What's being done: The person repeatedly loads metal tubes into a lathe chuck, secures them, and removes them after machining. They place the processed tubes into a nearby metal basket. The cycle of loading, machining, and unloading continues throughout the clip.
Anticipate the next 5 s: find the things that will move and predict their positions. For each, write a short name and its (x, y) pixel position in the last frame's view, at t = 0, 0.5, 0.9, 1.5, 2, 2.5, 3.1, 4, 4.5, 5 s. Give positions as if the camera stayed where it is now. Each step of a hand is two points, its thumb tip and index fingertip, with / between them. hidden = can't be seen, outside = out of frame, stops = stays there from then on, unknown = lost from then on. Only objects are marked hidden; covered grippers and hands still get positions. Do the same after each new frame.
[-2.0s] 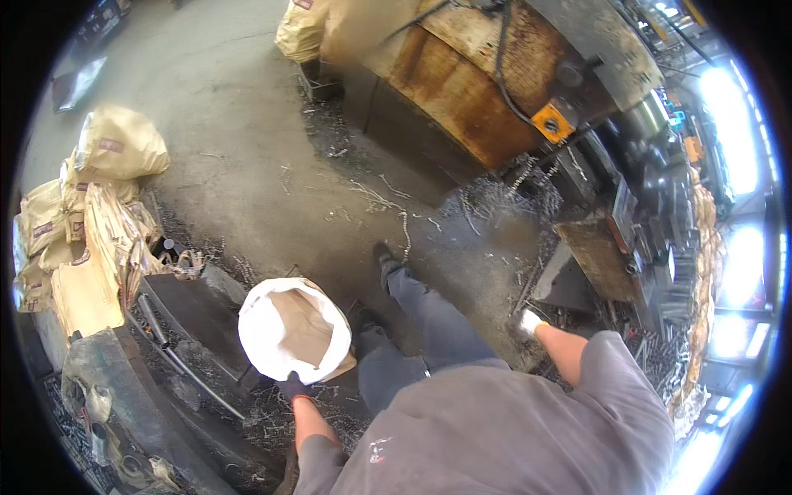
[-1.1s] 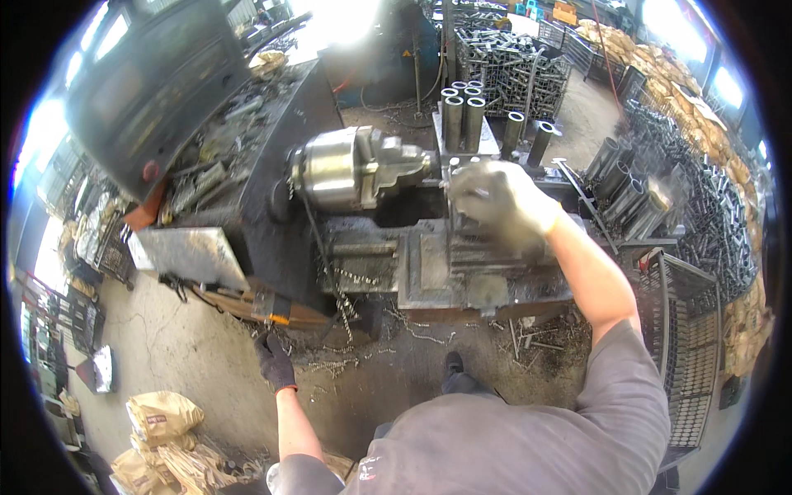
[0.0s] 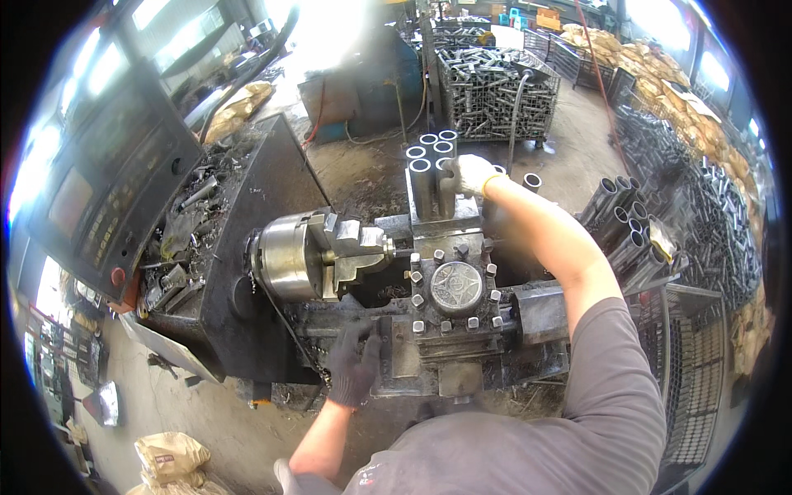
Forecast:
steel tube: (447, 188) (293, 224) (376, 338) (408, 343) (408, 343) (408, 343) (384, 332) (418, 247) (389, 248) (385, 251)
steel tube: (389, 247) (389, 247) (392, 249) hidden hidden (458, 232) (447, 248) (447, 248) (447, 248) (518, 193)
left hand: (375, 338)/(366, 323) (337, 234)/(325, 222) (403, 345)/(391, 332) (384, 261)/(391, 234) (398, 245)/(396, 223) (396, 245)/(390, 222) (410, 339)/(393, 321) (248, 414)/(266, 417) (250, 408)/(261, 414) (171, 291)/(150, 278)
right hand: (445, 181)/(446, 170) (390, 203)/(361, 173) (404, 265)/(412, 251) (406, 253)/(395, 252) (427, 251)/(419, 258) (482, 245)/(462, 233) (431, 213)/(426, 205) (450, 258)/(452, 243) (419, 252)/(415, 233) (516, 198)/(521, 180)

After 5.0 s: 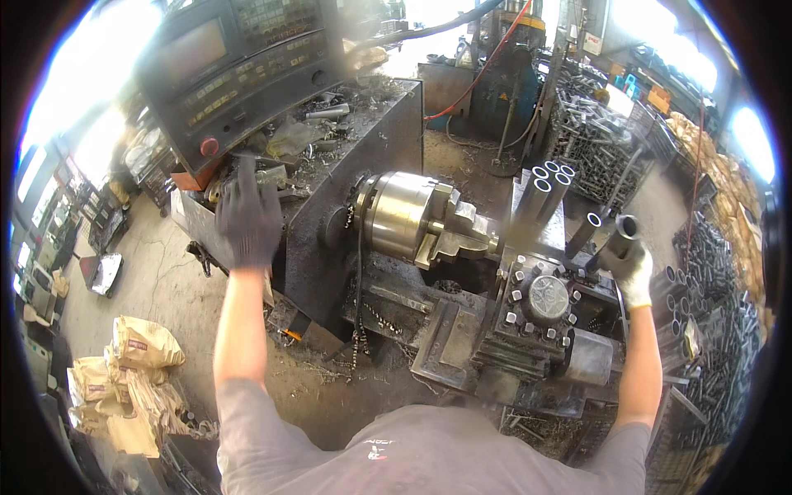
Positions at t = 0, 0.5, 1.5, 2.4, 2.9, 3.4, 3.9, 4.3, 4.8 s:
steel tube: (615, 244) (580, 407) outside hidden hidden hidden hidden hidden hidden
left hand: (262, 187)/(244, 164) (348, 269)/(343, 249) outside outside outside unknown
right hand: (607, 248)/(617, 235) (545, 415)/(549, 406) outside unknown

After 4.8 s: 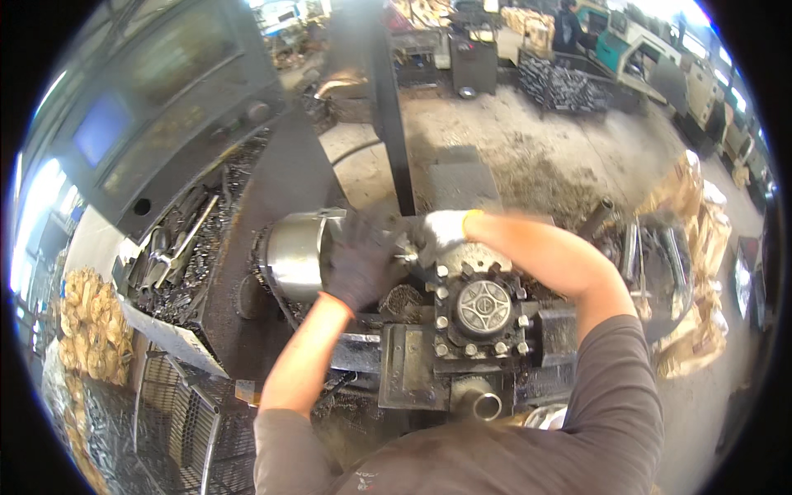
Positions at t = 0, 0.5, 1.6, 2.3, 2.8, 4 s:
steel tube: (480, 405) (480, 405) (480, 405) (446, 250) (414, 249) hidden
steel tube: (406, 247) (432, 256) hidden hidden hidden hidden
left hand: (395, 257)/(399, 224) (423, 266)/(417, 234) (410, 264)/(412, 227) (262, 403)/(266, 400) (257, 401)/(263, 398) (365, 433)/(361, 431)
right hand: (432, 260)/(429, 252) (450, 258)/(454, 262) (526, 423)/(539, 395) (481, 256)/(480, 245) (413, 249)/(399, 223) (412, 436)/(399, 429)

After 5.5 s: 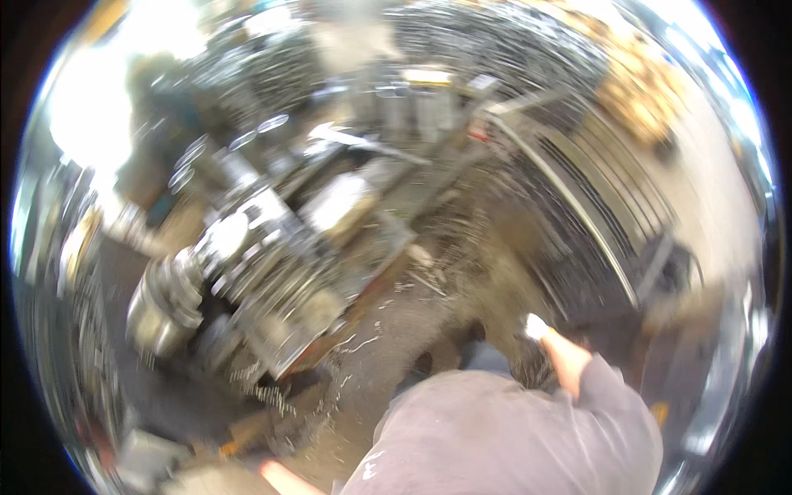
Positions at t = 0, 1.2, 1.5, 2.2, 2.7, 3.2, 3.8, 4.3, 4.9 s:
steel tube: hidden (626, 234) (623, 230) (599, 188) (375, 349) (246, 325) stops
steel tube: hidden (631, 240) (629, 236) (601, 203) (425, 292) (222, 164) (220, 174) stops
tangle of metal shavings: hidden hidden hidden hidden hidden (210, 265) (210, 265) (212, 266) (151, 229)
left hand: (228, 447)/(232, 440) (571, 212)/(571, 211) (573, 214)/(574, 212) (573, 219)/(574, 197) (395, 348)/(378, 343) (281, 324)/(263, 318) (278, 355)/(250, 341) (232, 348)/(199, 337) (170, 305)/(151, 275)
right hand: (514, 337)/(518, 333) (625, 238)/(617, 240) (621, 234)/(624, 241) (606, 215)/(606, 213) (449, 282)/(452, 270) (217, 155)/(222, 151) (259, 195)/(256, 190) (226, 251)/(223, 252) (196, 223)/(196, 215)

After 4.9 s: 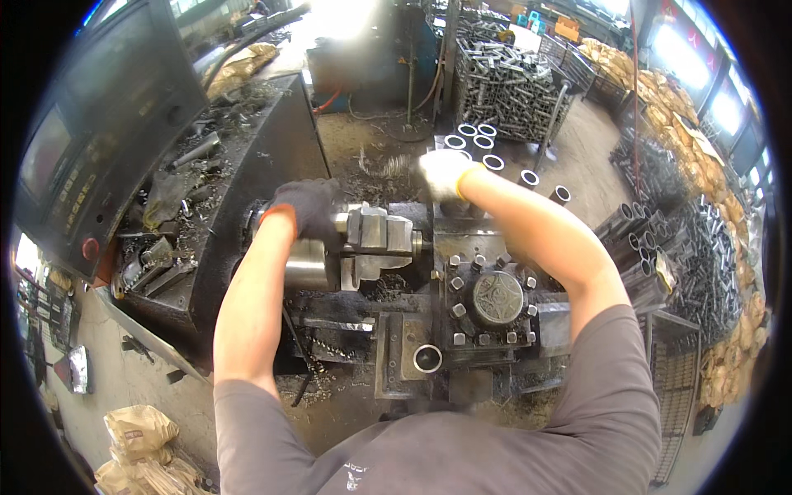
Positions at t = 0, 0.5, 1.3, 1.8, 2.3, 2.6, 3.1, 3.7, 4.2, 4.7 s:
steel tube: (417, 241) (427, 242) (486, 254) (486, 254) (486, 254) (486, 254) (546, 229) (556, 421) outside outside
steel tube: (426, 361) (426, 361) (423, 356) (451, 209) (435, 242) (418, 238) (416, 243) (416, 243) hidden hidden
left hand: (332, 246)/(329, 188) (421, 246)/(420, 221) (444, 368)/(429, 342) (378, 311)/(368, 291) (228, 406)/(247, 407) (237, 396)/(248, 407) (150, 288)/(122, 269) (341, 405)/(336, 389) outside outside
right hand: (426, 197)/(430, 187) (429, 243)/(430, 258) (497, 218)/(492, 209) (481, 229)/(486, 207) (443, 256)/(437, 235) (443, 243)/(423, 223) (545, 233)/(550, 206) (529, 405)/(519, 397) (414, 486)/(395, 474) outside

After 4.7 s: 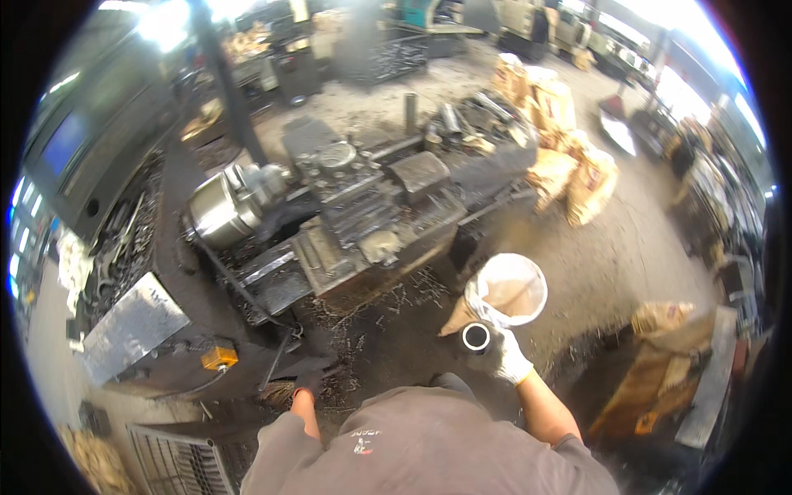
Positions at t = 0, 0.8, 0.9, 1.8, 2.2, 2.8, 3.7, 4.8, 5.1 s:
steel tube: (475, 338) (376, 211) (376, 211) (376, 211) (376, 211) (376, 211) (366, 215) (283, 174) (275, 162)
steel tube: (277, 177) (277, 177) (277, 177) (277, 177) (299, 151) (338, 111) hidden hidden hidden
left hand: (325, 370)/(325, 372) (226, 394)/(231, 394) (263, 359)/(266, 359) (304, 203)/(296, 184) (298, 178)/(285, 162) (315, 115)/(312, 109) (273, 196)/(261, 182) (227, 388)/(235, 390) (197, 281)/(176, 281)
right hand: (462, 356)/(467, 330) (410, 227)/(401, 218) (411, 192)/(400, 183) (300, 185)/(301, 178) (300, 186)/(305, 186) (358, 133)/(353, 117) (364, 228)/(352, 214) (294, 173)/(274, 157) (365, 167)/(347, 161)

